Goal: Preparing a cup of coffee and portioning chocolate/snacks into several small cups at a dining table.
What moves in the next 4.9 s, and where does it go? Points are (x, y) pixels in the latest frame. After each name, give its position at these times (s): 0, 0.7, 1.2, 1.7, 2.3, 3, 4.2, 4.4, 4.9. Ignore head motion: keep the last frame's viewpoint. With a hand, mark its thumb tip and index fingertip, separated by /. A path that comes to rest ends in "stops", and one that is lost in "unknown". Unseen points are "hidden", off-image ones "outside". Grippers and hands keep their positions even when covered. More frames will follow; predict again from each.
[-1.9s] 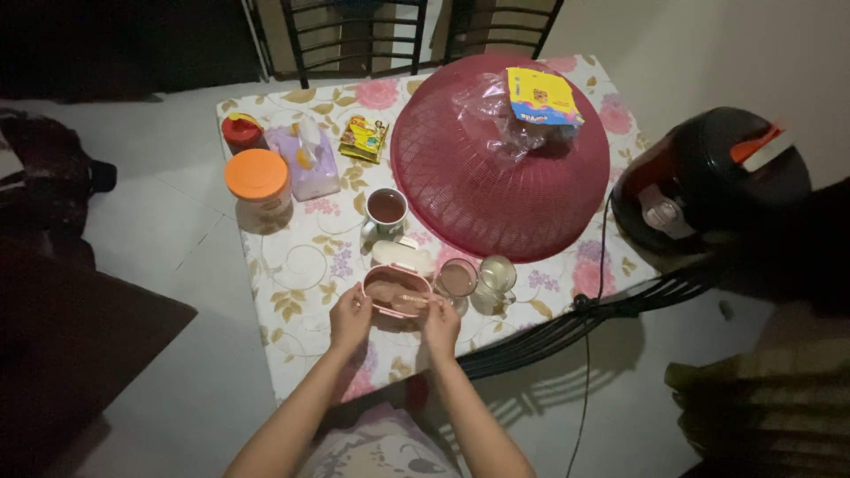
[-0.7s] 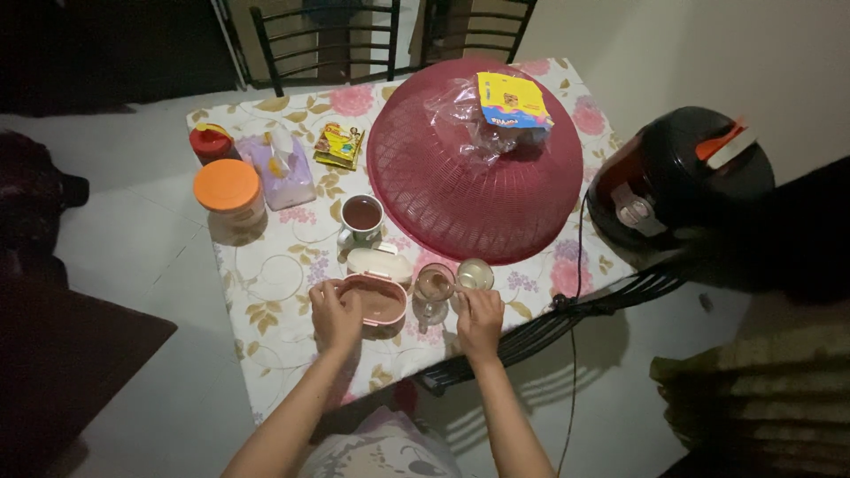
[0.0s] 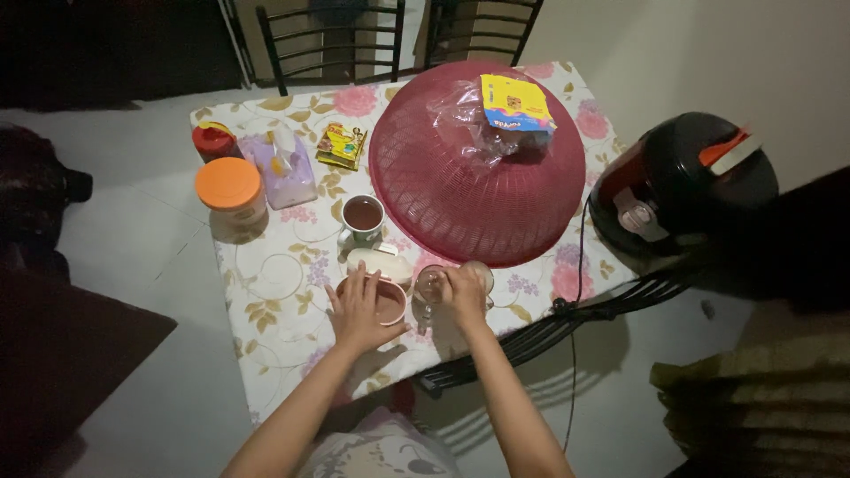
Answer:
left hand: (407, 329)/(376, 271) (430, 310)/(417, 261) (431, 312)/(419, 265) (435, 309)/(421, 266) (433, 309)/(422, 268) (433, 313)/(420, 271) stops

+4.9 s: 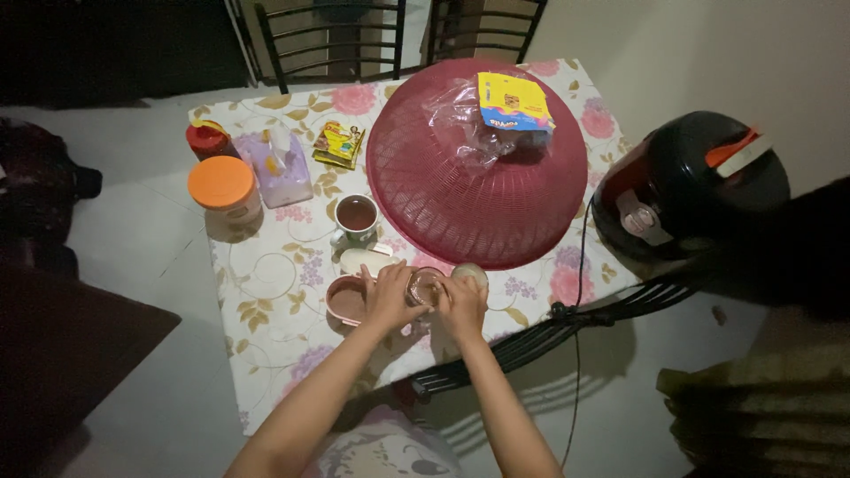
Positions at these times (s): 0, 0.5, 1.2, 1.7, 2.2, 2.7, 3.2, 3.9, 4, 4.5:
small spoon: (432, 285) (434, 295) (432, 298) (444, 306) (446, 306) (433, 301) (429, 301) (415, 289) (390, 289) (370, 297)
left hand: (429, 312)/(414, 268) (430, 318)/(414, 273) (429, 322)/(414, 278) (428, 326)/(410, 281) (424, 328)/(408, 282) (425, 323)/(411, 279) (424, 322)/(410, 281) (374, 311)/(330, 267) (362, 320)/(322, 274) (362, 321)/(330, 279)
right hand: (437, 286)/(436, 279) (435, 292)/(438, 291) (436, 296)/(437, 291) (459, 306)/(453, 308) (474, 310)/(464, 306) (431, 304)/(430, 298) (431, 307)/(431, 300) (449, 298)/(439, 293) (420, 296)/(409, 293) (379, 294)/(375, 290)

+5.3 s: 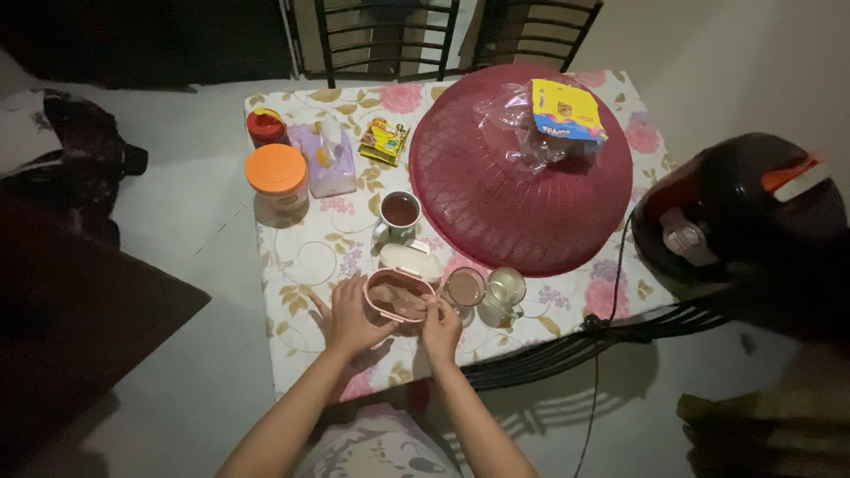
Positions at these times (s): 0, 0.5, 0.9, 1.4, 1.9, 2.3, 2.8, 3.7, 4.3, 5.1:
small spoon: (409, 299) (480, 295) (472, 305) (465, 305) (467, 305) (466, 305) (469, 306) (472, 309) (468, 307) (464, 307)
pink oval container with hinged white lid: (400, 293) (402, 300) (394, 313) stops
left hand: (398, 325)/(362, 277) (423, 316)/(395, 274) (458, 335)/(437, 276) (459, 331)/(446, 284) (461, 324)/(449, 284) (460, 331)/(450, 288) stops
right hand: (433, 299)/(425, 295) (508, 302)/(499, 298) (482, 313)/(481, 307) (465, 308)/(468, 307) (468, 303)/(471, 303) (468, 303)/(468, 301) (472, 303)/(474, 299) (478, 306)/(478, 302) (470, 304)/(472, 303) (468, 305)/(467, 302)

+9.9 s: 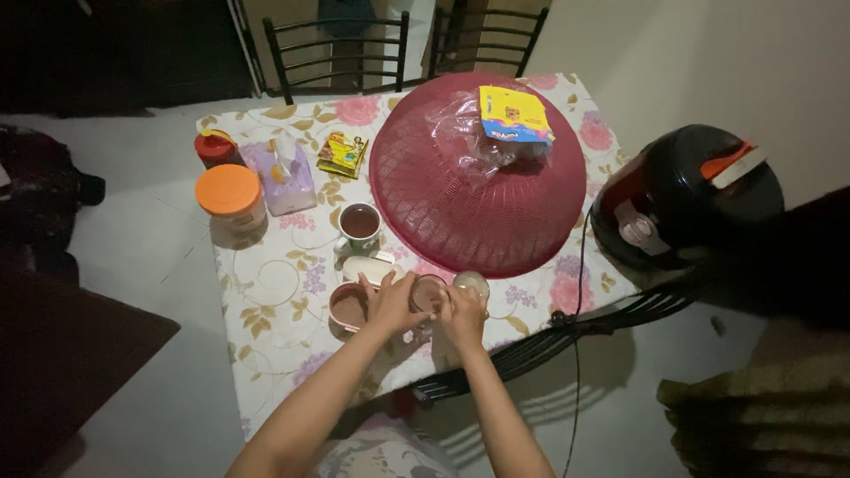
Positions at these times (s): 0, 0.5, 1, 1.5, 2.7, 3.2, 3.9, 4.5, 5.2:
pink oval container with hinged white lid: (357, 304) (357, 304) (357, 304) (357, 304) (357, 304) (357, 304) (357, 304) (357, 304) (342, 311)
left hand: (433, 320)/(415, 279) (430, 319)/(412, 276) (433, 321)/(415, 276) (432, 321)/(415, 280) (432, 320)/(413, 279) (427, 322)/(411, 281) (429, 318)/(411, 279) (427, 318)/(408, 275) (382, 317)/(365, 288)
right hand: (442, 293)/(443, 290) (439, 290)/(442, 289) (442, 291)/(445, 289) (440, 292)/(441, 288) (476, 293)/(466, 295) (439, 294)/(441, 292) (440, 289)/(442, 286) (471, 287)/(463, 289) (452, 308)/(452, 303)

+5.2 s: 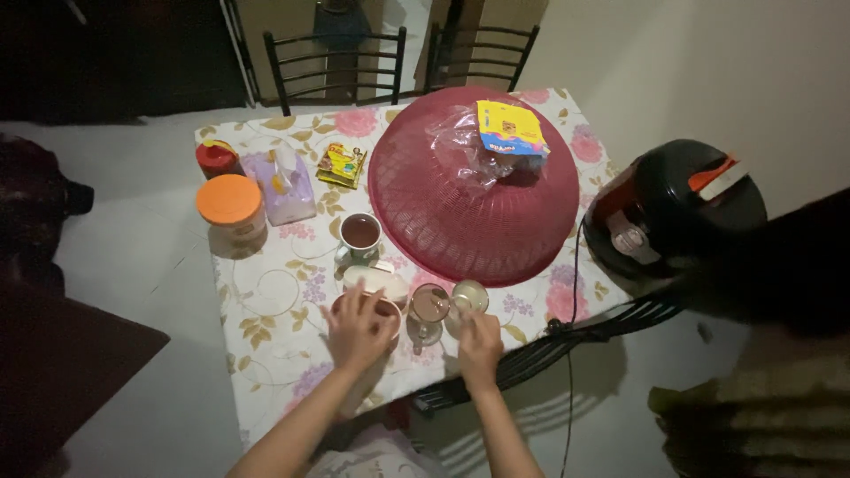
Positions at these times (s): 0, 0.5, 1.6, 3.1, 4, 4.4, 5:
small spoon: (450, 307) (412, 303) (399, 314) (394, 314) (397, 319) (401, 320) (405, 309)
pink oval container with hinged white lid: (368, 315) (378, 303) (383, 309) (386, 310) (387, 309) (390, 309) (394, 306)
left hand: (396, 320)/(380, 290) (348, 304)/(345, 314) (354, 316)/(347, 323) (358, 318)/(355, 317) (360, 314)/(350, 322) (362, 310)/(354, 320) (362, 307)/(357, 312)
right hand: (466, 317)/(466, 312) (444, 305)/(434, 305) (416, 315)/(414, 310) (412, 312)/(405, 309) (409, 317)/(404, 317) (419, 316)/(411, 316) (436, 305)/(427, 305)

